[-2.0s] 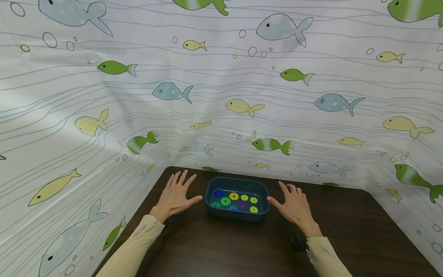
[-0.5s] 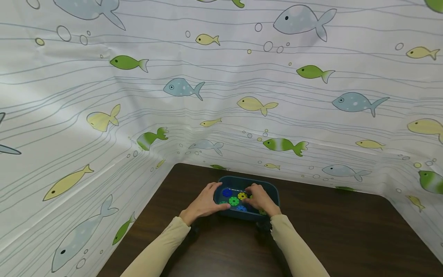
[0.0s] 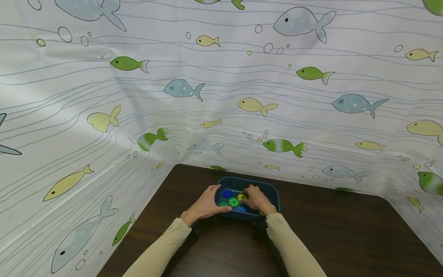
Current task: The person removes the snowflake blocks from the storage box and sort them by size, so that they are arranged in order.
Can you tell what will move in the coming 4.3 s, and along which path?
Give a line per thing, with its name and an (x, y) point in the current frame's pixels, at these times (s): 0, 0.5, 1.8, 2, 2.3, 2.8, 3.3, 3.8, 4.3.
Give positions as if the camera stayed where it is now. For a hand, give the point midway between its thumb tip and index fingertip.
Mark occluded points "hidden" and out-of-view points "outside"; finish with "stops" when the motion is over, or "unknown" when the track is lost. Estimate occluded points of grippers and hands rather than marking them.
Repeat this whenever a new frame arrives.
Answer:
yellow snowflake block: (242, 197) (241, 198) (242, 200) (242, 199) (242, 200) (243, 199) (248, 196) (259, 197) (278, 198)
right hand: (238, 200) (238, 201) (239, 204) (239, 205) (238, 206) (238, 205) (244, 199) (255, 199) (275, 201)

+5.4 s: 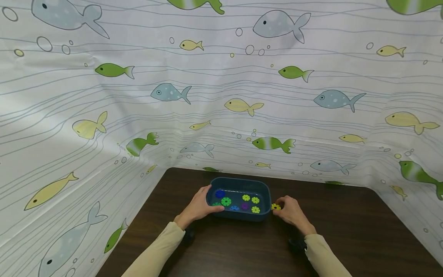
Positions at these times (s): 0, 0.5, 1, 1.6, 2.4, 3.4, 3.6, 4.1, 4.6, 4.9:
right hand: (272, 210) (272, 210) (272, 211) (271, 197) (233, 200) (221, 204) (221, 204) (220, 206) (221, 201) (221, 197)

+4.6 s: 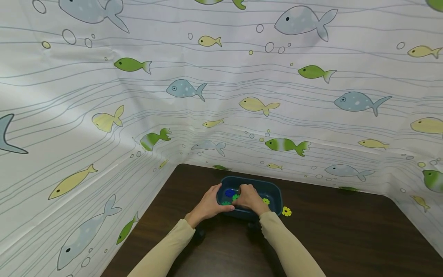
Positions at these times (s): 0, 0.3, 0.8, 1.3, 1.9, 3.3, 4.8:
green snowflake block: (236, 198) (236, 193) (246, 193) (260, 194) (284, 197) (299, 211) (298, 212)
right hand: (231, 201) (231, 197) (241, 196) (256, 197) (280, 200) (296, 214) (296, 212)

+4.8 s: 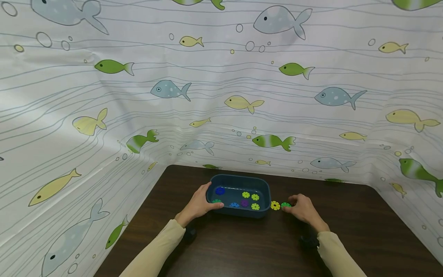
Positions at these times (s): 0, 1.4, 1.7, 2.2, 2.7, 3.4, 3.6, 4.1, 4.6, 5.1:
dark blue snowflake block: (220, 190) (220, 190) (220, 190) (220, 190) (219, 191) (219, 190) (218, 190) (218, 191) (222, 190) (232, 189)
right hand: (283, 206) (233, 193) (223, 193) (217, 194) (216, 195) (215, 194) (214, 193) (214, 193) (219, 192) (227, 192)

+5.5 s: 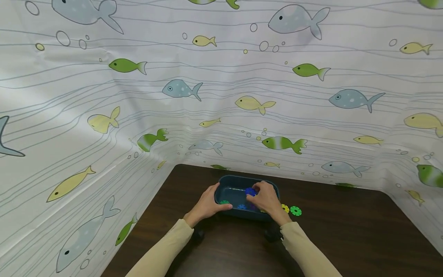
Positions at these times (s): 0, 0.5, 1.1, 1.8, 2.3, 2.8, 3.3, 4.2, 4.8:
dark blue snowflake block: (251, 192) (264, 193) (280, 196) (301, 202) (307, 208) (308, 210) stops
right hand: (246, 194) (260, 196) (277, 199) (298, 207) (305, 212) (307, 213) (307, 214) (280, 200) (249, 199)

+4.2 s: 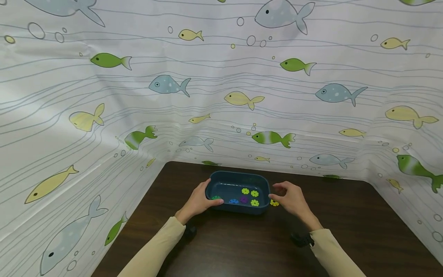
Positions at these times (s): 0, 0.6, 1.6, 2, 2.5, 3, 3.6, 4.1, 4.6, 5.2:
light blue snowflake block: (234, 201) (234, 201) (234, 201) (234, 201) (230, 201) (231, 201) (232, 202) (233, 201) (237, 198) (246, 192)
right hand: (269, 194) (240, 194) (231, 203) (231, 204) (231, 203) (229, 204) (232, 204) (231, 205) (234, 201) (244, 196)

